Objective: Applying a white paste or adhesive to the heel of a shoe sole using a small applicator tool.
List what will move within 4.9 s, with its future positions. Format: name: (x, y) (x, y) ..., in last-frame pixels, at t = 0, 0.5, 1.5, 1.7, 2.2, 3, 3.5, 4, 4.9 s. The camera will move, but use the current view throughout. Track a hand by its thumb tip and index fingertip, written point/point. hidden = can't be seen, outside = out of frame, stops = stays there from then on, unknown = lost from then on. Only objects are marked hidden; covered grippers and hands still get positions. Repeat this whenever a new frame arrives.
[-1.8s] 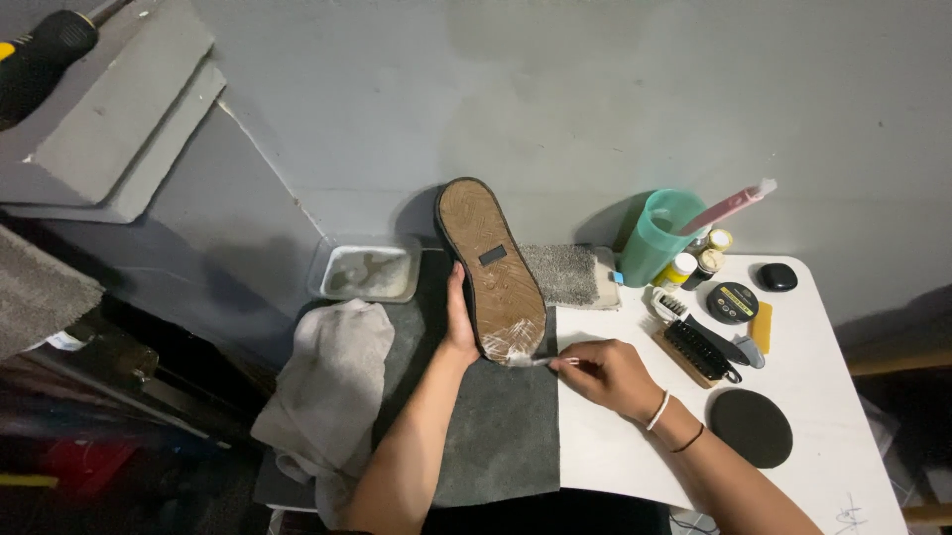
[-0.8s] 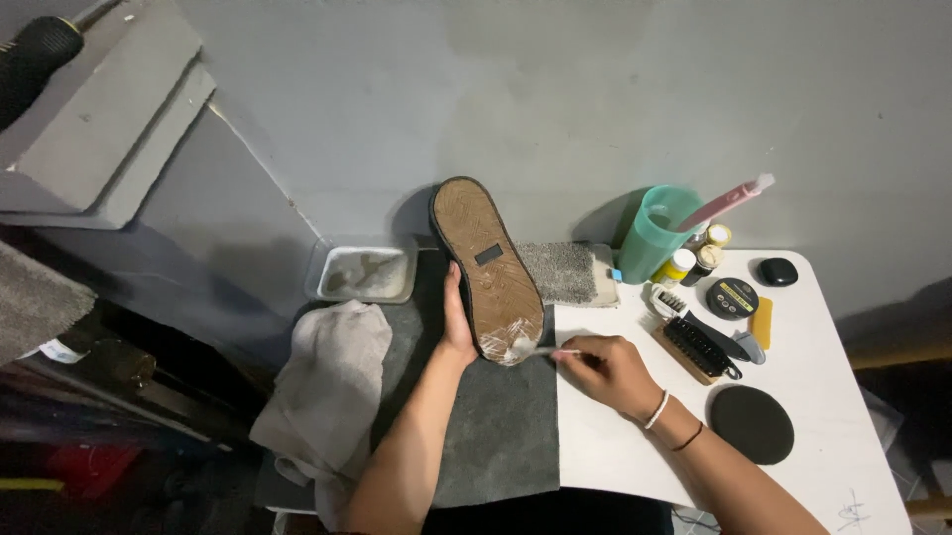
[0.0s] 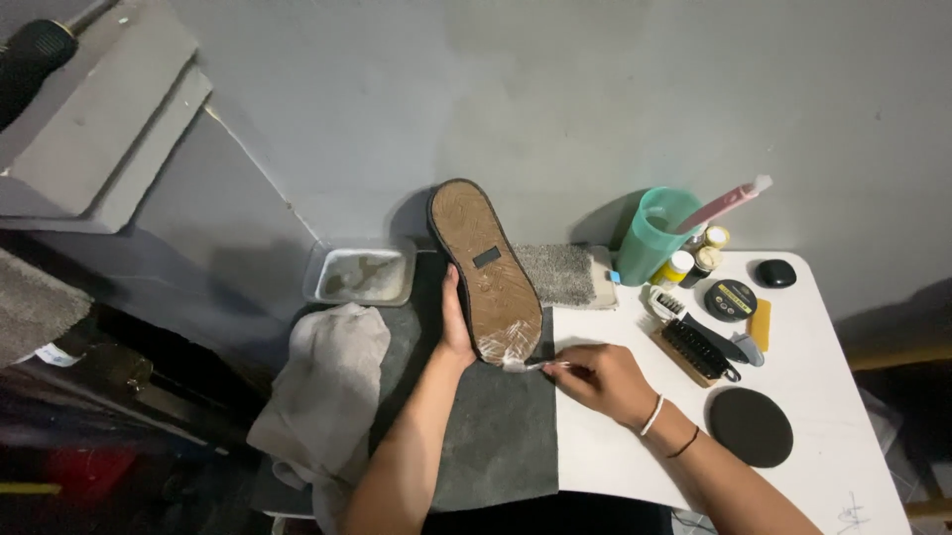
small white toothbrush applicator: (537, 366) (548, 344) (548, 347) (538, 363) (548, 348) (548, 350) (546, 355) (539, 366) (545, 356)
right hand: (545, 367)/(550, 369) (557, 350)/(555, 353) (557, 353)/(560, 357) (551, 364)/(556, 367) (557, 352)/(562, 357) (556, 351)/(560, 359) (560, 365)/(554, 363) (553, 373)/(554, 375) (558, 364)/(556, 370)

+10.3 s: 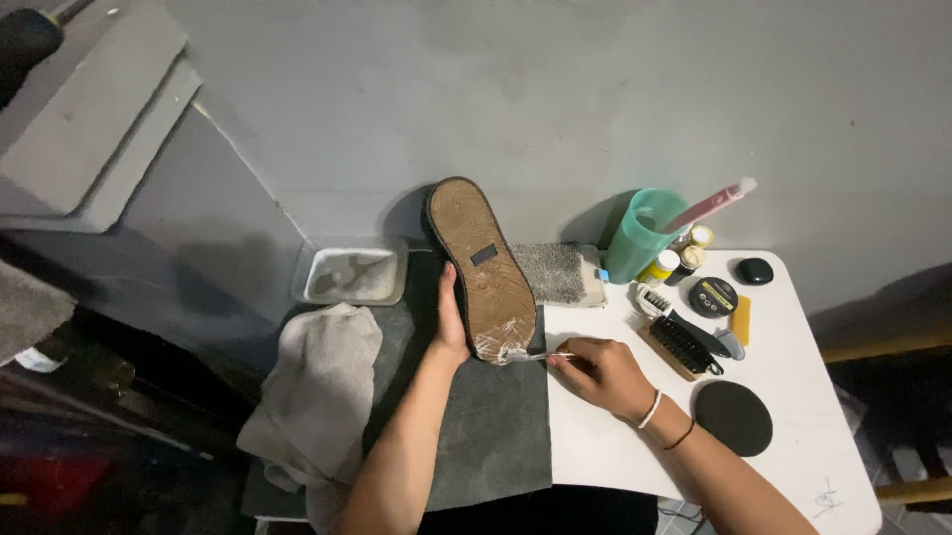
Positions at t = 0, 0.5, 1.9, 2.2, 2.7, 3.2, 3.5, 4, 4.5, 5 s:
left hand: (453, 251)/(470, 246) (452, 247)/(475, 242) (448, 266)/(493, 255) (450, 251)/(476, 249) (454, 253)/(492, 249) (457, 252)/(485, 248) (447, 266)/(485, 251) (447, 267)/(485, 254) (445, 266)/(482, 253) (446, 267)/(490, 256)

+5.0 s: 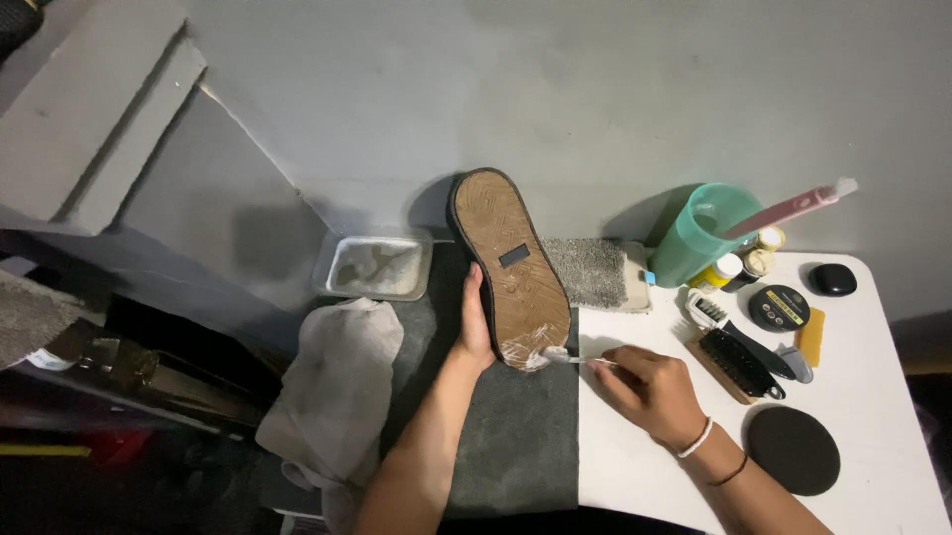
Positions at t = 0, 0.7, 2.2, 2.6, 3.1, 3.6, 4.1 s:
small white toothbrush applicator: (580, 360) (586, 358) (576, 359) (563, 368) (550, 370) (543, 368) (540, 378)
left hand: (471, 267)/(520, 254) (487, 253)/(518, 245) (477, 261)/(505, 245) (474, 261)/(501, 249) (479, 258)/(495, 243) (483, 258)/(496, 241) (484, 252)/(491, 241)
right hand: (595, 370)/(599, 368) (601, 363)/(606, 365) (594, 359)/(602, 367) (577, 368)/(591, 374) (566, 370)/(577, 378) (557, 372)/(566, 378) (552, 380)/(564, 387)

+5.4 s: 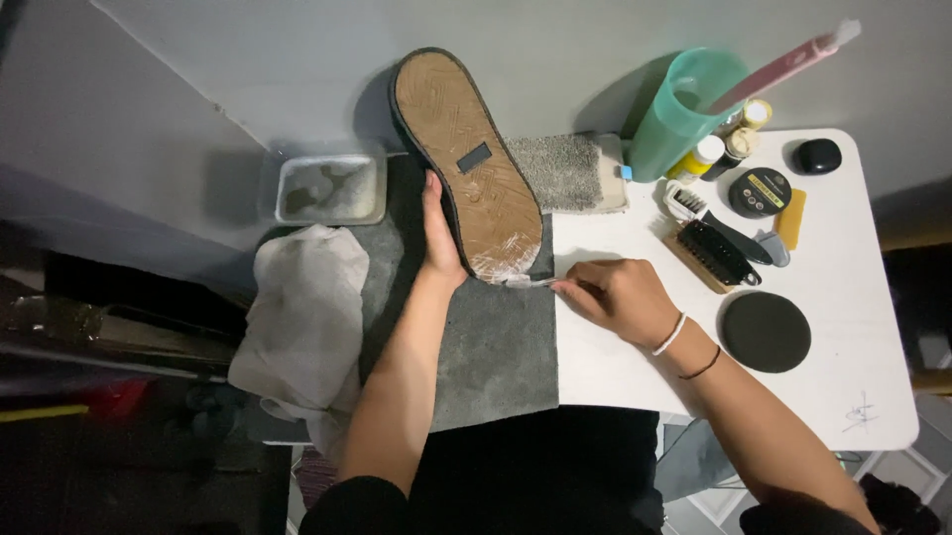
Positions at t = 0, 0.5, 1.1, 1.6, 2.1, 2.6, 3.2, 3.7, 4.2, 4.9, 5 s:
small white toothbrush applicator: (540, 282) (548, 264) (546, 280) (549, 278) (541, 283) (529, 279) (518, 276) (509, 274) (505, 272) (512, 270) (505, 265)
left hand: (436, 157)/(450, 144) (441, 156)/(449, 146) (430, 160)/(447, 142) (434, 156)/(445, 139) (436, 163)/(458, 146) (431, 173)/(441, 155) (437, 155)/(447, 142) (434, 158)/(443, 144) (434, 175)/(437, 162) stops
right hand: (557, 278)/(568, 287) (567, 267)/(575, 274) (562, 277)/(576, 284) (561, 280)/(574, 275) (558, 285)/(567, 290) (547, 281)/(564, 290) (537, 280)/(558, 286) (528, 276)/(536, 273) (526, 273)/(530, 271) (534, 276)/(546, 281) (523, 268)/(534, 273)

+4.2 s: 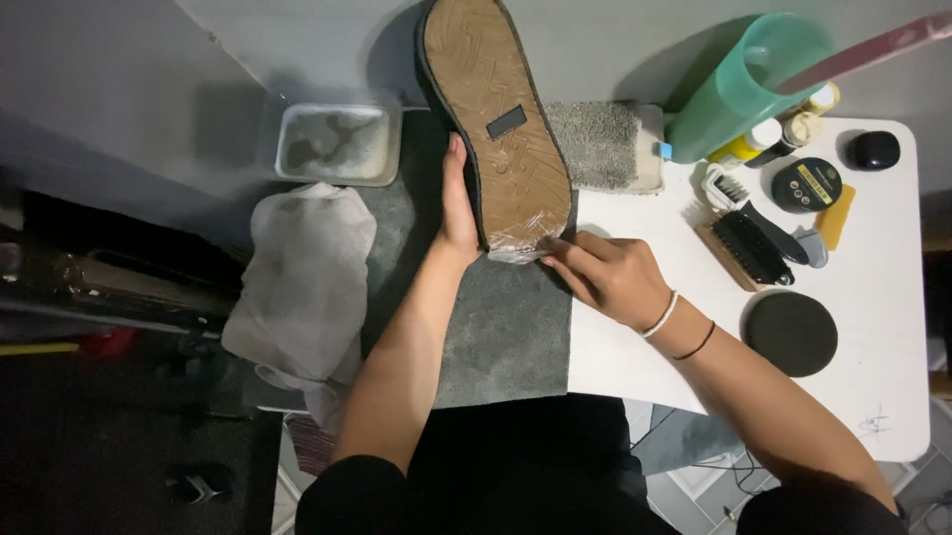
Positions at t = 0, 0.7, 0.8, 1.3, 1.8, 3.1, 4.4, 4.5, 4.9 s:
small white toothbrush applicator: (527, 254) (534, 252) (528, 247) (543, 262) (551, 251) (570, 244) (593, 231) (569, 256) (566, 254)
left hand: (458, 140)/(460, 123) (455, 135)/(461, 113) (456, 139)/(462, 118) (466, 131)/(463, 111) (465, 132)/(465, 107) (465, 128)/(465, 110) (472, 125)/(477, 107) stops
right hand: (550, 257)/(554, 255) (558, 261)/(570, 267) (548, 252)/(558, 257) (564, 264)/(578, 271) (572, 258)/(587, 263) (595, 252)/(611, 258) (619, 239)/(638, 245) (597, 255)/(610, 259) (591, 261)/(606, 263)

